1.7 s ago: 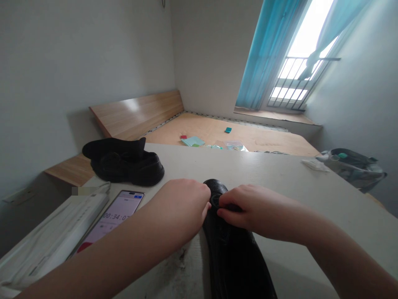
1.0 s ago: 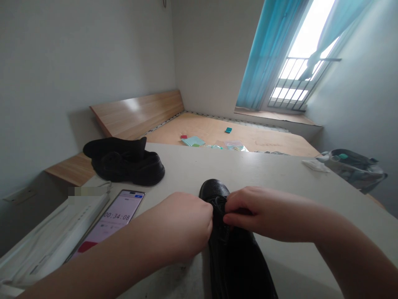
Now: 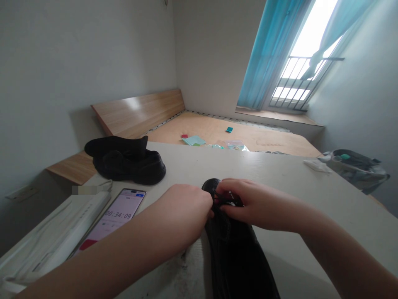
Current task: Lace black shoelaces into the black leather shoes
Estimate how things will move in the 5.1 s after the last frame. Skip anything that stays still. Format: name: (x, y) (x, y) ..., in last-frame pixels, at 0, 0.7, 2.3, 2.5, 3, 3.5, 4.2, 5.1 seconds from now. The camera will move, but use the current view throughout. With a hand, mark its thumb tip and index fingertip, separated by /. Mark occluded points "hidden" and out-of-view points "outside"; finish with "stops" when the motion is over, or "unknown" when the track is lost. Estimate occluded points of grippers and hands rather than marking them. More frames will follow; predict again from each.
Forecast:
black shoelace: (223, 199) (227, 204) (243, 201) (235, 201) (240, 200) (248, 200) (246, 201) (322, 195)
left hand: (207, 210)/(202, 225) (200, 217)/(203, 231) (233, 139)/(212, 168) (208, 123)/(197, 148) (232, 188)/(247, 202) (248, 216)/(243, 215) (244, 211)/(243, 216) (298, 208)/(312, 210)
right hand: (227, 208)/(224, 207) (233, 212)/(227, 216) unknown

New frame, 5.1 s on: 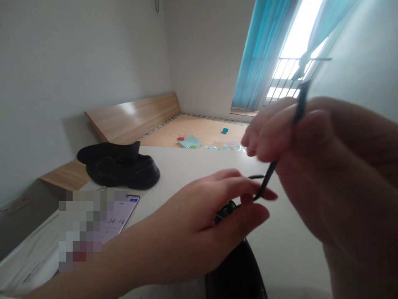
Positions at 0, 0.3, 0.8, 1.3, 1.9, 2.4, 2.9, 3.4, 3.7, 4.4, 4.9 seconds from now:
black shoelace: (260, 191) (226, 163) (223, 199) (222, 203) (216, 204) (211, 202) (207, 205) stops
left hand: (259, 204)/(274, 204) (236, 174)/(241, 205) (217, 157)/(219, 189) (206, 179)/(194, 198) (195, 208)/(188, 223) (193, 214)/(184, 231) (194, 214)/(186, 230) (197, 215)/(189, 231) (197, 215)/(189, 231) (199, 212)/(192, 229) (200, 215)/(188, 229)

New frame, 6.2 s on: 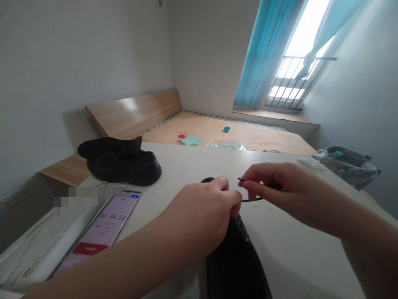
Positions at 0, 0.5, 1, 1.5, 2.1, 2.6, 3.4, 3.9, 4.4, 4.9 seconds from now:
black shoelace: (246, 200) (240, 205) stops
left hand: (221, 209)/(233, 217) (233, 219)/(231, 223) (235, 219)/(233, 224) (233, 217)/(230, 225) (233, 216)/(230, 224) (233, 216)/(229, 225) (238, 218)/(231, 227) (236, 219)/(234, 225) (232, 218)/(233, 225) (234, 216)/(232, 225)
right hand: (242, 186)/(246, 199) (253, 212)/(262, 227) (254, 213)/(264, 227) (249, 209)/(259, 224) (250, 210)/(259, 225) (249, 208)/(261, 223) (251, 212)/(259, 225) (252, 217)/(262, 233) (248, 214)/(260, 228) (252, 215)/(259, 227)

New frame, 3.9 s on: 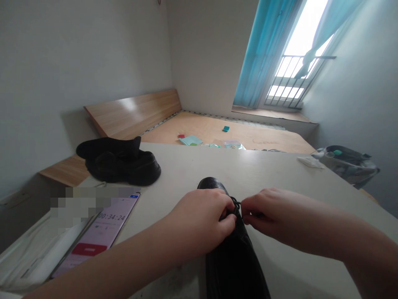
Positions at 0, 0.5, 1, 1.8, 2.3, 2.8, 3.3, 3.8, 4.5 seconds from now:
black shoelace: (238, 205) (236, 204) (236, 204) (260, 191) (251, 206) (246, 215) (243, 205) (238, 187) (229, 198)
left hand: (234, 218)/(233, 225) (230, 217)/(231, 225) (232, 216)/(230, 224) (247, 190)/(242, 195) (237, 205)/(240, 168) (224, 179)/(234, 143) (235, 228)/(238, 223) (249, 206)/(230, 215) (228, 169)/(231, 192)
right hand: (251, 216)/(260, 232) (246, 213)/(258, 228) (250, 214)/(258, 227) (252, 194)/(260, 227) (243, 189)/(243, 214) (233, 187)/(232, 214) (262, 170)/(253, 196) (261, 149)/(249, 164) (230, 194)/(250, 211)

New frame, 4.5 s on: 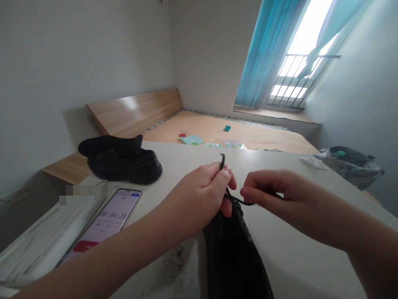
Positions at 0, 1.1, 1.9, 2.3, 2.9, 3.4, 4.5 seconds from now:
black shoelace: (233, 198) (233, 194) (236, 180) (236, 179) (227, 205) (231, 207) (235, 203)
left hand: (232, 169)/(235, 192) (243, 182)/(239, 215) (245, 186)/(237, 215) (240, 185)/(233, 210) (208, 202)/(192, 223) (228, 217)/(222, 215) (224, 210)/(223, 216)
right hand: (234, 194)/(255, 212) (231, 227)/(250, 229) (234, 201)/(239, 215) (235, 204)/(235, 210) (254, 207)/(259, 214) (233, 214)/(234, 213) (234, 208)/(231, 216)

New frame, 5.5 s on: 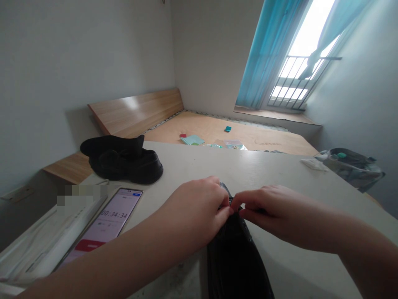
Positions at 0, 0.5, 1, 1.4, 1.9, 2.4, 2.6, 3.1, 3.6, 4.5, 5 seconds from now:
black shoelace: (234, 204) (231, 206) (228, 206) (231, 206) (231, 200) (227, 198) (223, 199) (229, 204) (234, 209) (229, 208) (224, 205)
left hand: (231, 208)/(225, 218) (227, 210)/(216, 216) (218, 196)/(209, 203) (227, 221)/(206, 230) (235, 201)/(225, 231) (227, 194)/(221, 215) (227, 188)/(218, 216) (227, 205)/(229, 213) (229, 226)/(232, 220) (225, 228)/(225, 225) (219, 207)/(212, 216)
right hand: (241, 211)/(238, 223) (243, 212)/(243, 219) (256, 223)/(258, 233) (247, 189)/(238, 196) (230, 200)/(242, 211) (222, 199)/(227, 217) (221, 199)/(232, 217) (234, 208)/(238, 228) (227, 226)/(239, 233) (231, 224)/(239, 232) (233, 205)/(237, 217)

